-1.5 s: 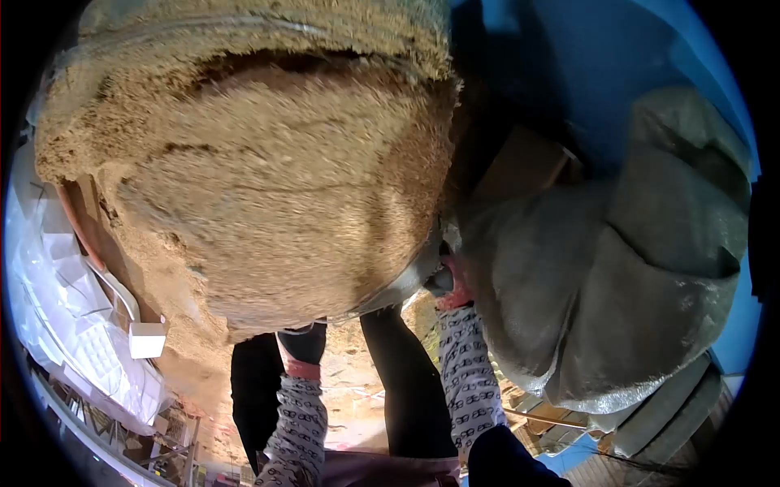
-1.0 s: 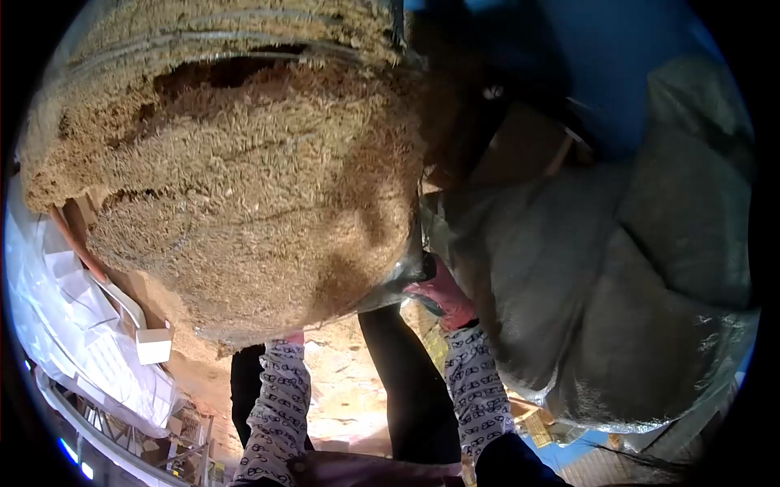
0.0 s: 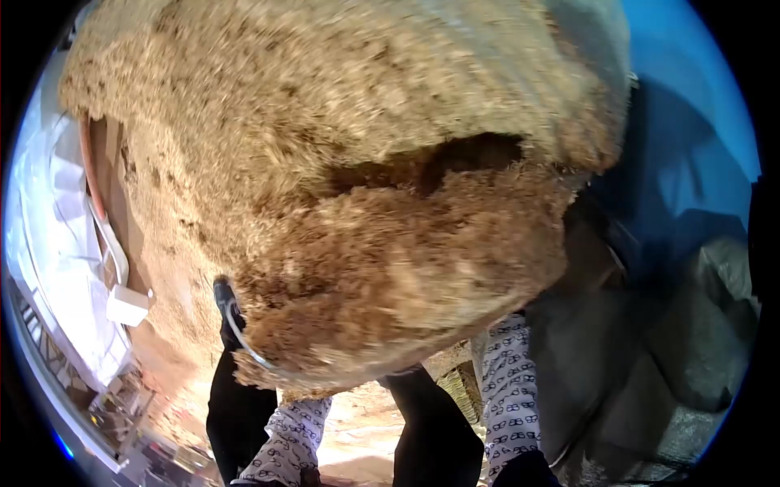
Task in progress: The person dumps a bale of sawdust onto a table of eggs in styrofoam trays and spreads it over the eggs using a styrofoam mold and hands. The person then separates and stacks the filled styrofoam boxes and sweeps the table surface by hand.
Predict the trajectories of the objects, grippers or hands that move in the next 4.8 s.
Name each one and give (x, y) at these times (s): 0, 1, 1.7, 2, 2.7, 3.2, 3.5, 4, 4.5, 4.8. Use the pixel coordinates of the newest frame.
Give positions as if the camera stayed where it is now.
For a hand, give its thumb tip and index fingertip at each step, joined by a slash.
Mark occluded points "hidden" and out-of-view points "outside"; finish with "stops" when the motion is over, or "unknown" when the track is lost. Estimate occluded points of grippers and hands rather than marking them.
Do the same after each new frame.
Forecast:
compressed sawdust block: (396, 278) outside hidden hidden hidden hidden hidden hidden hidden hidden
left hand: (306, 331)/(316, 320) (110, 480)/(114, 455) unknown

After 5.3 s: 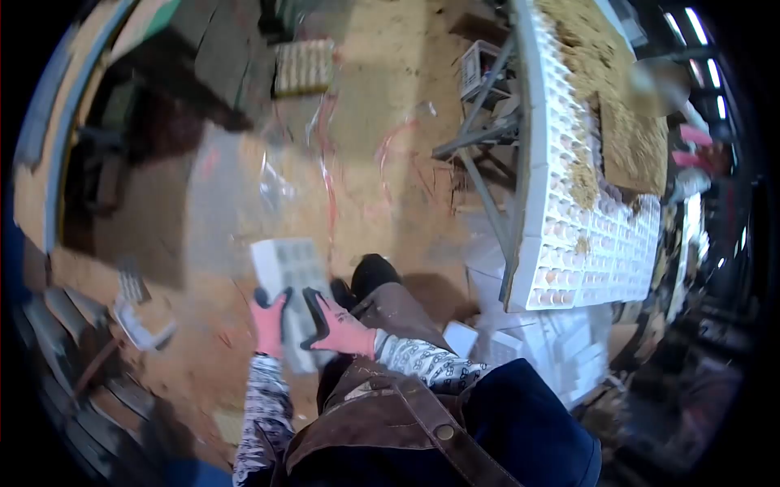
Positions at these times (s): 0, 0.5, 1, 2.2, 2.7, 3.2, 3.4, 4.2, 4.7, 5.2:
compressed sawdust block: (634, 146) (634, 146) (634, 146) (587, 77) hidden hidden hidden hidden hidden hidden
white styrofoam mold with round holes: (296, 302) (520, 78) (580, 112) hidden outside (596, 35) (564, 27) outside outside outside
left hand: (286, 295)/(265, 288) outside (519, 11)/(529, 4) outside outside outside outside outside outside outside
right hand: (315, 342)/(321, 292) (521, 101)/(548, 89) (555, 102)/(583, 107) (581, 42)/(593, 50) outside (581, 26)/(596, 36) (553, 23)/(568, 35) outside outside outside

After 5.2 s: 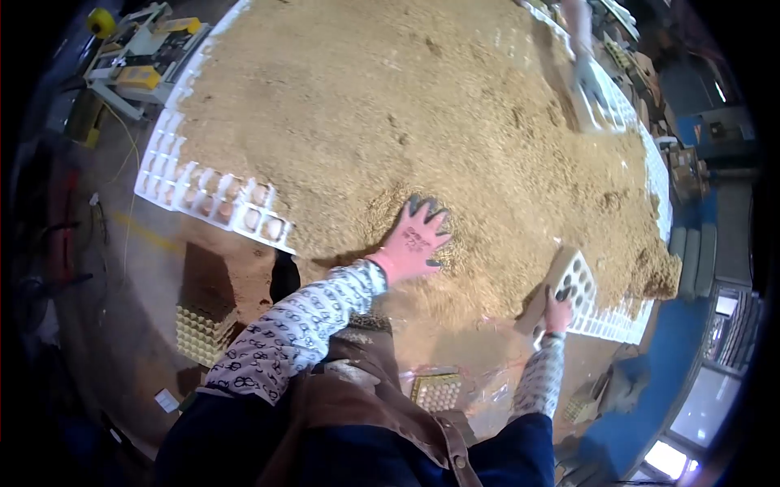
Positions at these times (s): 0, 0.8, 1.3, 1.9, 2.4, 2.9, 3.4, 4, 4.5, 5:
white styrofoam mold with round holes: (563, 292) (237, 76) (437, 202) (265, 122) (188, 146) (187, 81) (148, 132) (165, 163) (229, 173) (573, 323)
left hand: (440, 268)/(448, 232) (173, 167)/(166, 151) (298, 225)/(304, 189) (152, 164)/(141, 144) (140, 173)/(139, 162) (133, 170)/(140, 163) (121, 198)/(133, 186) (151, 270)/(159, 272) (122, 173)/(124, 171) (180, 192)/(180, 175)
right hand: (548, 289)/(571, 288) (241, 104)/(233, 77) (426, 250)/(429, 218) (234, 139)/(272, 109) (188, 176)/(182, 154) (186, 112)/(183, 92) (136, 169)/(142, 141) (146, 197)/(156, 168) (218, 200)/(237, 168) (557, 299)/(573, 306)

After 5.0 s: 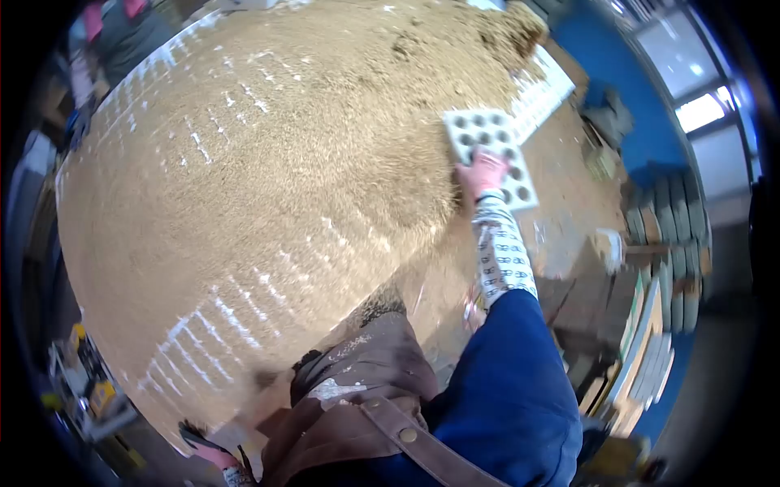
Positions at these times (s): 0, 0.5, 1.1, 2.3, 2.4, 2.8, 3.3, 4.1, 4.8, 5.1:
white styrofoam mold with round holes: (490, 158) (284, 233) (128, 262) (459, 110) (456, 106) (474, 111) (468, 97) (468, 52) (492, 72) (462, 186)
left hand: (191, 431)/(181, 422) (329, 270)/(286, 262) (161, 253)/(136, 252) (478, 123)/(458, 107) (476, 119)/(456, 105) (496, 124)/(478, 112) (492, 103)/(473, 95) (487, 67)/(474, 56) (517, 99)/(502, 82) (471, 185)/(448, 173)
right hand: (453, 163)/(474, 148) (296, 235)/(282, 202) (436, 163)/(438, 135) (520, 71)/(522, 61) (513, 54)/(512, 44) (523, 13)/(526, 1) (494, 36)/(497, 31) (526, 69)/(523, 51) (523, 68)/(524, 60) (521, 123)/(503, 110)

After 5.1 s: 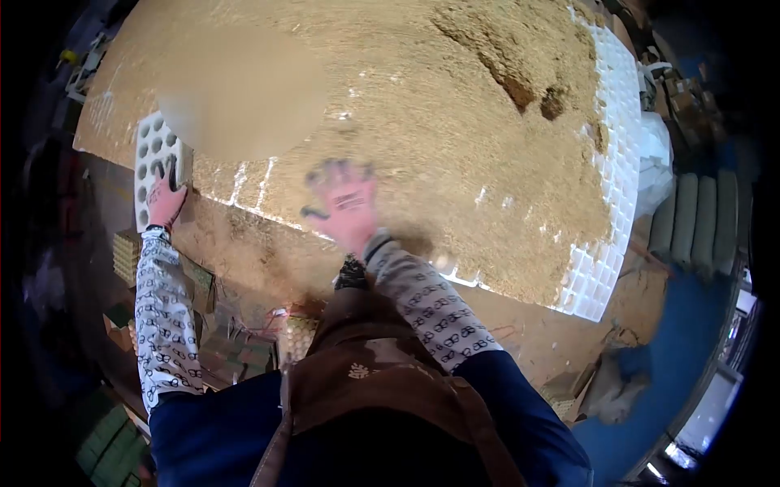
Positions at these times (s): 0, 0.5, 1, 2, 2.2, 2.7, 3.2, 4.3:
white styrofoam mold with round holes: (160, 170) (509, 269) (418, 226) (236, 16) (338, 32) (326, 57) (280, 71) (462, 23)
left hand: (188, 186)/(177, 155) (492, 319)/(509, 293) (446, 290)/(436, 259) (257, 40)/(252, 20) (337, 81)/(346, 49) (336, 109)/(336, 71) (303, 122)/(293, 83) (480, 53)/(474, 48)
right hand: (313, 215)/(322, 179) (581, 272)/(595, 260) (576, 270)/(591, 266) (579, 158)/(599, 155) (498, 68)/(527, 31) (503, 0)/outside (497, 33)/(495, 9) (592, 248)/(610, 245)

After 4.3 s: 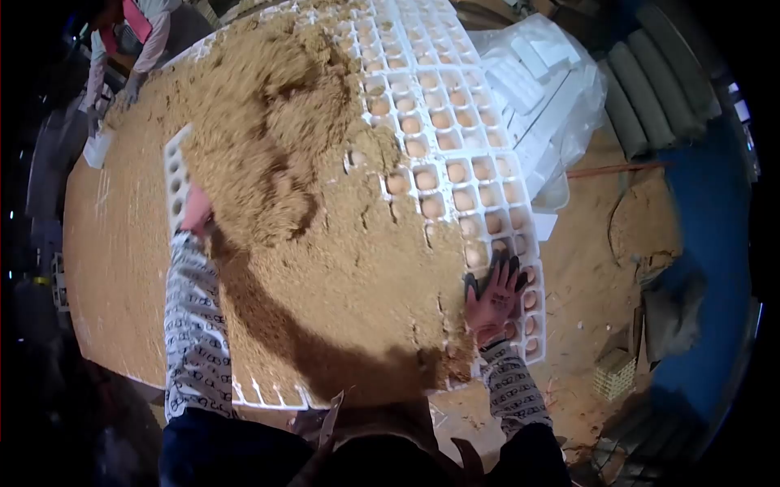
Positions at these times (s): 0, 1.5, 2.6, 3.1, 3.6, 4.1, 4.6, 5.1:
white styrofoam mold with round holes: (180, 180) (452, 302) (509, 361) (228, 409) (185, 351) (121, 257) (108, 305) (268, 130)
left hand: (213, 186)/(214, 178) (428, 353)/(453, 330) (520, 406)/(530, 378) (273, 397)/(238, 393) (223, 381)/(203, 362) (141, 273)/(133, 260) (119, 285)/(110, 288) (299, 166)/(290, 129)
right hand: (468, 287)/(499, 263) (527, 325)/(542, 320) (582, 314)/(586, 302) (567, 312)/(575, 292) (475, 262)/(492, 235) (473, 298)/(500, 277) (466, 304)/(491, 282) (459, 302)/(485, 283)

